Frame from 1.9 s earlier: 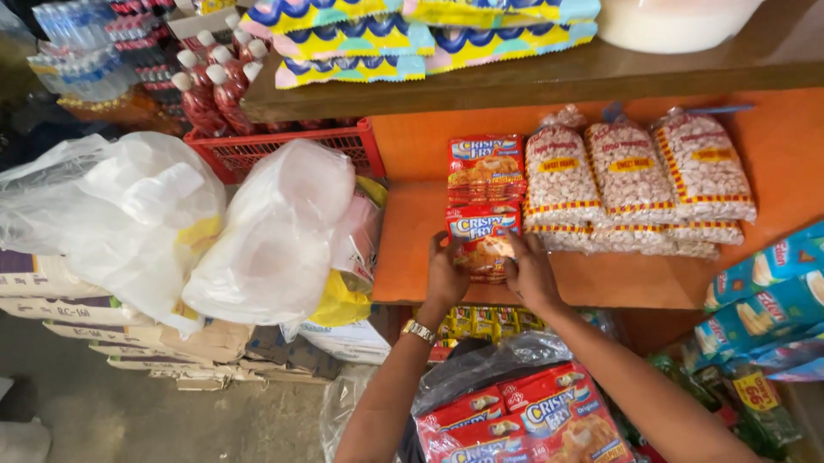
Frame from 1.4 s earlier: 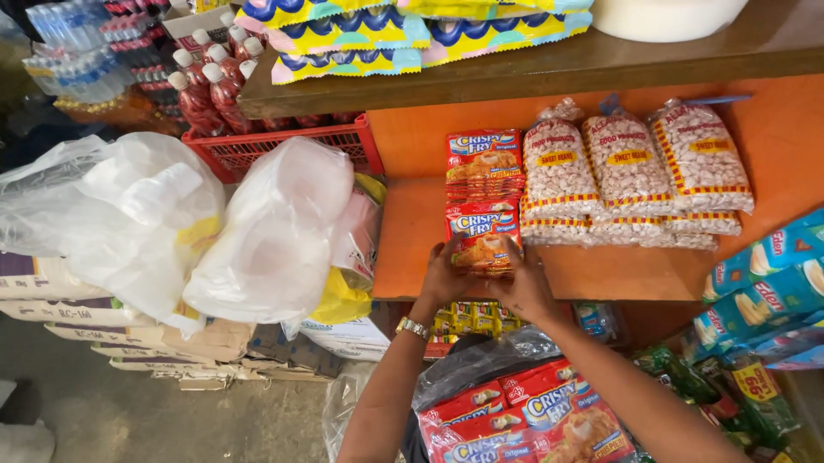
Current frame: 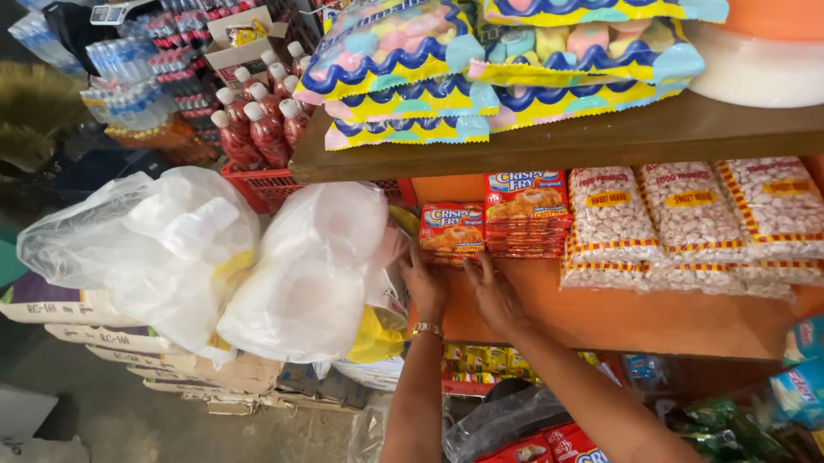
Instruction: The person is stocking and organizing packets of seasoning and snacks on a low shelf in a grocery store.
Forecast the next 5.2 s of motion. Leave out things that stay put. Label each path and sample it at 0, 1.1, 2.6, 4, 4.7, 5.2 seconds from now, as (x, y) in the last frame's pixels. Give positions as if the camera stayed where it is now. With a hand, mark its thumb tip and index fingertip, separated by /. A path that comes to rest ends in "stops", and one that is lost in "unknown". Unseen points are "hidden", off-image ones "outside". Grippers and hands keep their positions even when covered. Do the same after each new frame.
red Crispy Fry seasoning packet: outside outside (530, 412) (445, 226) (448, 214) (461, 214)
left hand: (436, 265)/(414, 237) (441, 265)/(407, 242) (523, 440)/(499, 397) (446, 250)/(428, 227) (445, 251)/(432, 218) (471, 310)/(468, 290)
right hand: (484, 287)/(467, 258) (482, 287)/(471, 256) (564, 412)/(571, 405) (461, 243)/(462, 232) (470, 263)/(466, 238) (512, 315)/(501, 300)

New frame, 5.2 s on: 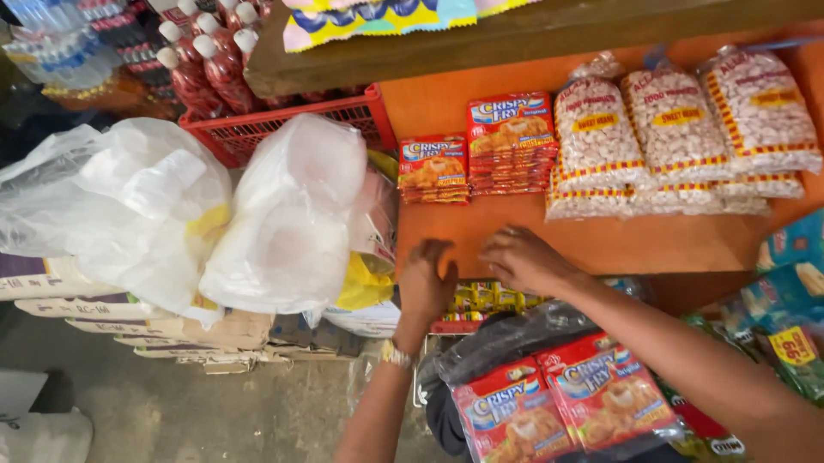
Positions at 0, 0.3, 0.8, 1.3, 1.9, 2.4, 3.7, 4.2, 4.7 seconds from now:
red Crispy Fry seasoning packet: (511, 414) (511, 414) (517, 406) (516, 396) (489, 336) (500, 341) (437, 164) (436, 171) (432, 171)
left hand: (453, 264)/(449, 243) (494, 381)/(491, 375) (500, 409)/(493, 368) (502, 409)/(488, 365) (472, 368)/(485, 377) (462, 374)/(491, 374) (408, 184)/(404, 167) (416, 190)/(393, 172) (399, 201)/(412, 178)
right hand: (495, 265)/(483, 251) (527, 367)/(524, 358) (535, 411)/(508, 357) (534, 399)/(534, 389) (532, 354)/(527, 316) (535, 363)/(529, 333) (457, 188)/(457, 178) (453, 198)/(450, 186) (444, 196)/(431, 180)

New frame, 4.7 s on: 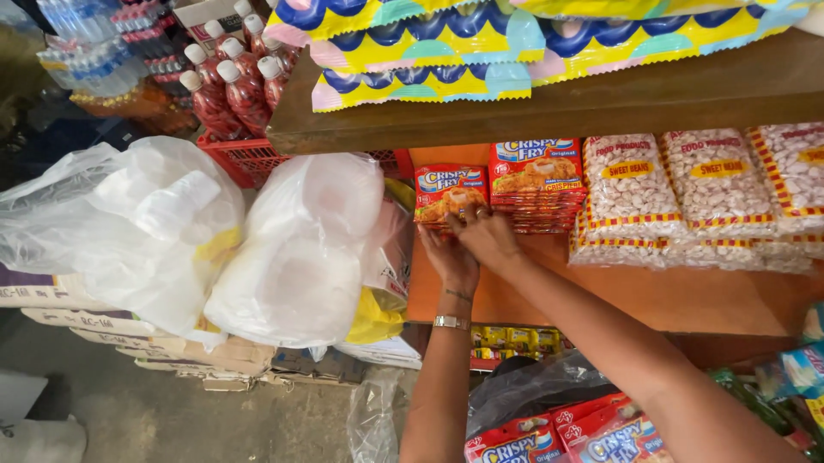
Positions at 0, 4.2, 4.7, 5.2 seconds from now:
red Crispy Fry seasoning packet: (451, 194) (470, 186) stops
red Crispy Fry seasoning packet: (515, 449) (511, 420) (518, 422) (515, 412)
right hand: (465, 225)/(452, 208) (540, 423)/(528, 403) (538, 415)/(533, 403) (546, 394)/(546, 394)

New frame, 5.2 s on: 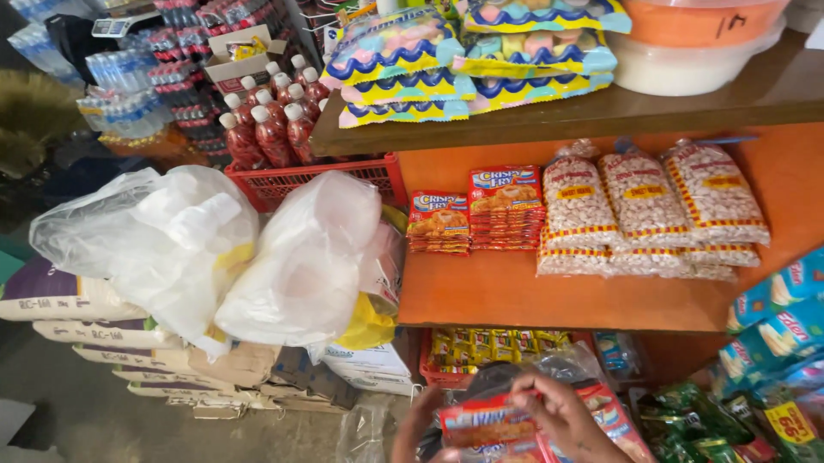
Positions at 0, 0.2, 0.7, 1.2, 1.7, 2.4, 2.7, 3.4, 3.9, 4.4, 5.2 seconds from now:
red Crispy Fry seasoning packet: (492, 430) (516, 395) (494, 379) (491, 378) (452, 293) (431, 213) (432, 213) (435, 210) (438, 201) stops
red Crispy Fry seasoning packet: hidden (505, 448) (505, 448) (505, 448) (505, 448) (505, 448) (505, 448) (505, 448) (505, 448) (505, 449) (495, 402)
right hand: (515, 403)/(517, 406) (546, 366)/(543, 353) (533, 386)/(535, 343) (527, 380)/(517, 348) (500, 323)/(484, 296) (437, 271)/(430, 238) (442, 248)/(432, 224) (440, 244)/(439, 219) (457, 269)/(437, 243) (539, 386)/(529, 378) (514, 385)/(513, 377)

